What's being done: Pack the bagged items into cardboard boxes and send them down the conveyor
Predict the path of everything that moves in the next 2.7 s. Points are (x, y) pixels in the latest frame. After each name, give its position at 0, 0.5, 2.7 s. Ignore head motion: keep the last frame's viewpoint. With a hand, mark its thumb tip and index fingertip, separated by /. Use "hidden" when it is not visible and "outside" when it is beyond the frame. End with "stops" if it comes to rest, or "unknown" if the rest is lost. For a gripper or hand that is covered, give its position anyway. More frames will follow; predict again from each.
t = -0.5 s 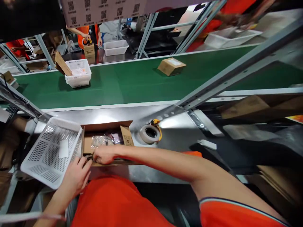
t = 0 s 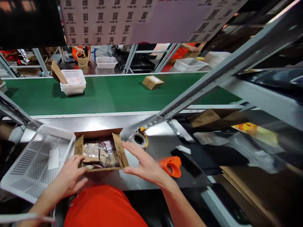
brown cardboard box: (99, 151) (103, 152) (112, 164)
yellow tape dispenser with tape roll: (139, 139) (139, 139) (137, 163)
left hand: (85, 177)/(88, 170) (94, 148)/(90, 130) (102, 156)/(104, 145)

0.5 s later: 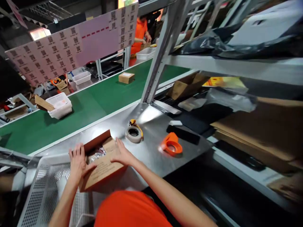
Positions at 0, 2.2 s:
brown cardboard box: (102, 164) (114, 172)
yellow tape dispenser with tape roll: (134, 132) (130, 161)
left hand: (94, 163)/(84, 147) (104, 168)/(103, 156)

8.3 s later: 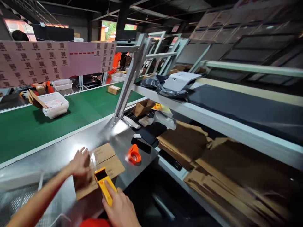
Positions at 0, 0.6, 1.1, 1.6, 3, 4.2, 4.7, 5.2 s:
brown cardboard box: (98, 169) (91, 151) (87, 140) (82, 125) hidden (64, 185) stops
yellow tape dispenser with tape roll: (104, 185) (98, 166) (90, 144) (97, 158) (117, 156) stops
white shipping label: hidden hidden hidden hidden outside (9, 215) (69, 209) (82, 208)
right hand: (108, 198)/(105, 181) (99, 180)/(99, 166) (90, 152)/(91, 149) (99, 166)/(97, 157) unknown

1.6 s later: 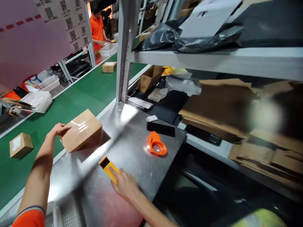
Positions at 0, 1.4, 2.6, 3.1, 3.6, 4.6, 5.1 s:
brown cardboard box: (81, 131) hidden outside outside stops
yellow tape dispenser with tape roll: (110, 170) (134, 159) stops

